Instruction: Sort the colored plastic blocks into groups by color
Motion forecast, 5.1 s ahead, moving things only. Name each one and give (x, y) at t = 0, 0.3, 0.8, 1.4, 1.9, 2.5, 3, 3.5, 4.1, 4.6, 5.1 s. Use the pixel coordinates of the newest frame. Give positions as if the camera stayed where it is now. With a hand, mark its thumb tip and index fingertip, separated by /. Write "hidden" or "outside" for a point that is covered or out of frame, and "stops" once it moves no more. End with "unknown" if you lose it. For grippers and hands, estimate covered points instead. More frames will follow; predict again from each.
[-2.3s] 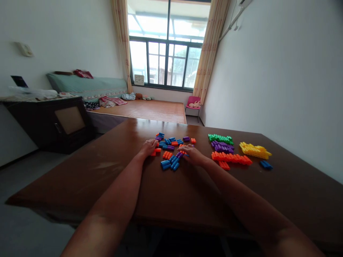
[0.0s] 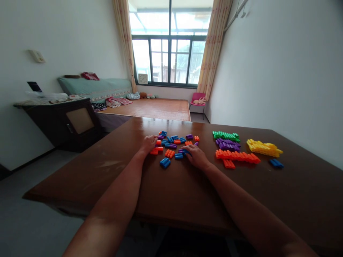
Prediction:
blue plastic block: hidden hidden hidden (171, 138) (167, 139) (188, 135) (296, 163) (281, 161) (280, 162) stops
left hand: (158, 138)/(160, 138) (164, 142)/(167, 139) (166, 146)/(165, 147) (162, 138)/(164, 138) (164, 139)/(166, 136) (167, 136)/(167, 136) (152, 132)/(152, 132) (151, 133)/(152, 133) (152, 136)/(152, 135) (158, 140)/(160, 141) (155, 136)/(157, 135)
right hand: (187, 154)/(182, 149) (186, 152)/(183, 147) (181, 141)/(177, 137) (174, 137)/(171, 136) (171, 139)/(167, 138) (186, 138)/(186, 131) (290, 164)/(296, 164) (288, 163)/(287, 163) (268, 148)/(264, 142) (170, 137)/(166, 134) (166, 135)/(164, 133)

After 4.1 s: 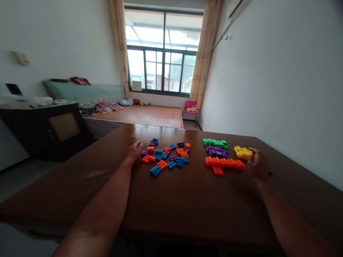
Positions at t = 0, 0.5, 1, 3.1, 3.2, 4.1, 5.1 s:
left hand: (142, 145)/(143, 143) (149, 148)/(151, 149) (146, 145)/(148, 143) (148, 142)/(147, 144) (148, 141)/(147, 145) (152, 144)/(153, 147) (153, 146)/(154, 148)
right hand: (251, 154)/(247, 148) (161, 145)/(157, 142) (157, 143)/(156, 141) unknown

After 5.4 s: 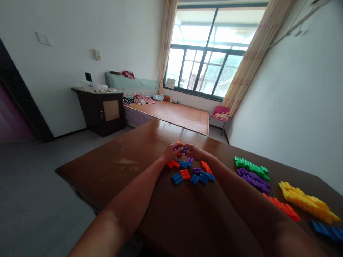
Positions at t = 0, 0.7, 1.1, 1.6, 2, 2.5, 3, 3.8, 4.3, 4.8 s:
blue plastic block: (185, 150) (228, 166) outside (323, 220) (321, 223) stops
blue plastic block: (205, 174) (205, 174) (205, 174) (205, 174) (205, 174) (205, 174) (221, 171) (331, 239) (334, 244) (334, 244)
left hand: (184, 149)/(184, 147) (179, 144)/(179, 142) (175, 144)/(176, 142) (177, 145)/(178, 143) (178, 146)/(178, 144) (179, 149)/(180, 148) (180, 151)/(181, 149) stops
right hand: (184, 152)/(182, 149) (223, 165)/(226, 159) outside (318, 217)/(329, 221) (332, 222)/(342, 223) (217, 183)/(215, 175) (222, 173)/(223, 170) outside outside (207, 176)/(207, 171)

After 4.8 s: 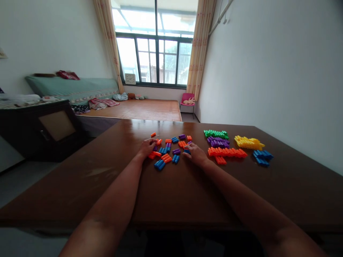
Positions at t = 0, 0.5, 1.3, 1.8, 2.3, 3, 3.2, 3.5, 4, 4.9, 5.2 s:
blue plastic block: hidden hidden (169, 146) (176, 150) (212, 138) (271, 162) stops
blue plastic block: (175, 140) (175, 140) (175, 140) (175, 140) (175, 140) (175, 140) (175, 140) (175, 140) (173, 140) (281, 146) (287, 157)
left hand: (155, 143)/(157, 142) (168, 152)/(166, 147) (174, 150)/(176, 146) (177, 148)/(175, 147) (159, 136)/(157, 136) (147, 136)/(146, 136) (148, 137)/(148, 140) (146, 136)/(148, 143) (148, 139)/(151, 141) stops
right hand: (184, 153)/(184, 150) (187, 154)/(182, 150) (183, 150)/(181, 147) (182, 150)/(182, 148) (217, 138)/(215, 134) (280, 160)/(278, 163) (274, 155)/(271, 151) (202, 146)/(199, 143) (170, 140)/(170, 136) (285, 152)/(292, 145) (294, 159)/(296, 159)

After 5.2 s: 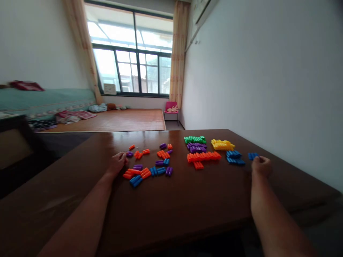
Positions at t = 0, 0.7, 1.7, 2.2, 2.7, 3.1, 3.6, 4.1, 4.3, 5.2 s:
blue plastic block: (253, 156) (246, 163) stops
blue plastic block: (161, 171) (161, 171) (163, 167) (240, 156) (232, 160) (227, 162) (227, 162) (227, 162) hidden hidden
blue plastic block: (136, 181) (136, 181) (136, 181) (136, 181) (136, 181) (136, 181) (137, 182) (157, 171) (207, 143) (235, 160)
right hand: (258, 157)/(260, 157) (252, 156)/(255, 154) (163, 171)/(161, 166) (237, 157)/(243, 153) (230, 159)/(236, 159) (231, 156)/(231, 152) (139, 187)/(136, 177) (159, 176)/(156, 170) (208, 150)/(208, 144) (241, 160)/(238, 152)

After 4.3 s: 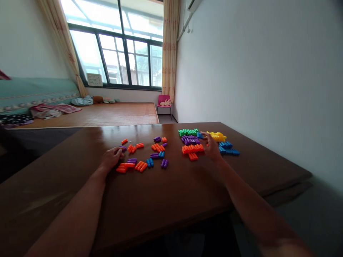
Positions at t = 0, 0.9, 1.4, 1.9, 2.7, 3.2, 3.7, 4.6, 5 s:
blue plastic block: (200, 135) (225, 150) stops
blue plastic block: (150, 163) (150, 163) (148, 163) (159, 163) (233, 151) stops
small blue plastic block: (161, 154) (161, 154) (161, 154) (161, 154) (161, 154) (161, 154) (162, 154) (243, 150) (238, 150)
right hand: (201, 142)/(201, 136) (230, 149)/(227, 143) (151, 166)/(145, 161) (157, 162)/(158, 160) (235, 149)/(236, 150) (208, 148)/(206, 145) (159, 158)/(160, 154) (243, 151)/(244, 150) (240, 153)/(239, 148)

